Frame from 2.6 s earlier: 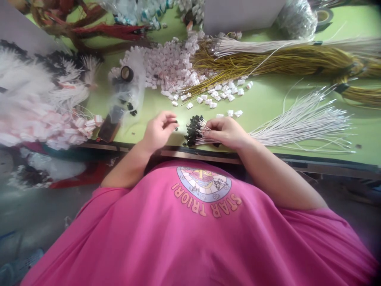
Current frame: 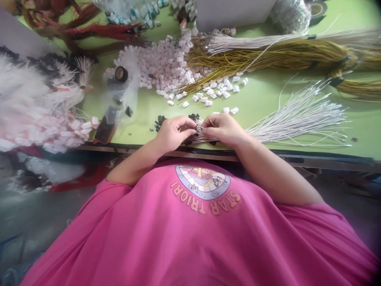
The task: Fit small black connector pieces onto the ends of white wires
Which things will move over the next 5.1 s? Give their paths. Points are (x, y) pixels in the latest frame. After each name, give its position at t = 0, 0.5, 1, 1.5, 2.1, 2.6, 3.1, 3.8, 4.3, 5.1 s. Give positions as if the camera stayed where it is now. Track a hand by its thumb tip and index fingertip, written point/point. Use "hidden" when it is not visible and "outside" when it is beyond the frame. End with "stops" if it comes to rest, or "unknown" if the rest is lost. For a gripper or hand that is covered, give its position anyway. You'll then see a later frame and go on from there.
left hand: (195, 132)/(194, 128) (198, 130)/(198, 125) (197, 128)/(197, 124) (198, 130)/(198, 126) (198, 132)/(201, 132) (153, 132)/(154, 126) (175, 127)/(177, 124) (197, 130)/(198, 126) (198, 132)/(201, 130) (199, 134)/(201, 133)

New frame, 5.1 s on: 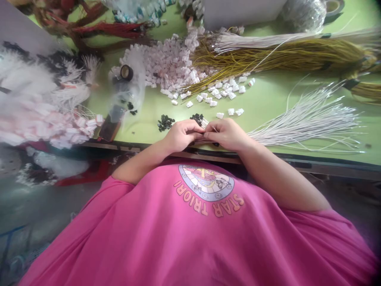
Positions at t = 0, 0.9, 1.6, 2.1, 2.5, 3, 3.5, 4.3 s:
left hand: (202, 135)/(204, 134) (159, 128)/(160, 122) (200, 132)/(199, 128) (201, 130)/(203, 125) (199, 130)/(202, 126) (201, 131)/(202, 128) (199, 132)/(203, 130) (209, 142)/(220, 115)
right hand: (205, 135)/(208, 138) (204, 136)/(203, 133) (207, 132)/(207, 133) (208, 130)/(206, 134) (207, 131)/(207, 136) (206, 131)/(207, 135) (204, 132)/(206, 136) (246, 133)/(252, 134)

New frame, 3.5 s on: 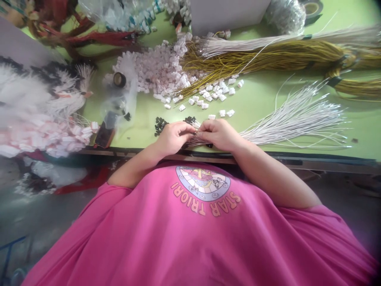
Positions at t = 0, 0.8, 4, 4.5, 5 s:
white wire bundle with bare ends: (268, 42) (268, 42) hidden hidden (241, 142)
left hand: (192, 135)/(196, 133) (199, 144)/(208, 119) unknown
right hand: (197, 135)/(199, 138) (235, 134)/(242, 135) unknown

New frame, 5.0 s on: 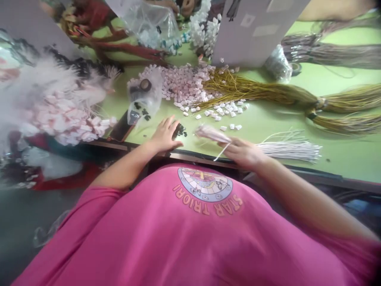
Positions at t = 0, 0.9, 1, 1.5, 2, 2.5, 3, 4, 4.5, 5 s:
handful of small black connectors: (179, 130) (184, 131) (185, 130) (182, 123) (182, 119) hidden hidden hidden hidden hidden
left hand: (181, 145)/(177, 123) (186, 132)/(184, 131) (187, 130)/(184, 130) (188, 115)/(186, 116) (186, 112)/(184, 113) (204, 134)/(200, 136) (213, 144)/(211, 144) (206, 142)/(205, 141) (202, 121)/(204, 123) (204, 122)/(205, 125)
right hand: (228, 154)/(222, 154) (204, 138)/(208, 140) (206, 135)/(209, 139) (207, 133)/(210, 136) (208, 135)/(211, 135) (211, 132)/(213, 132) (211, 126)/(214, 130) (202, 129)/(206, 133) (209, 132)/(212, 132) (210, 131)/(213, 130)

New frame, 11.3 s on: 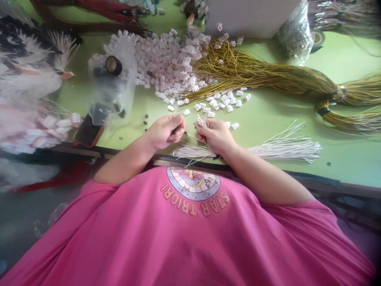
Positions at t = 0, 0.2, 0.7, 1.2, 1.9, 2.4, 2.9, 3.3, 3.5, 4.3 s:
left hand: (185, 114)/(183, 128) (187, 123)/(191, 128) (192, 126)/(190, 132) (194, 123)/(193, 128) (194, 130)/(193, 126) (196, 128)/(195, 124) (193, 127)/(191, 123) (194, 132)/(194, 127) (194, 133)/(193, 128) (193, 134)/(195, 132)

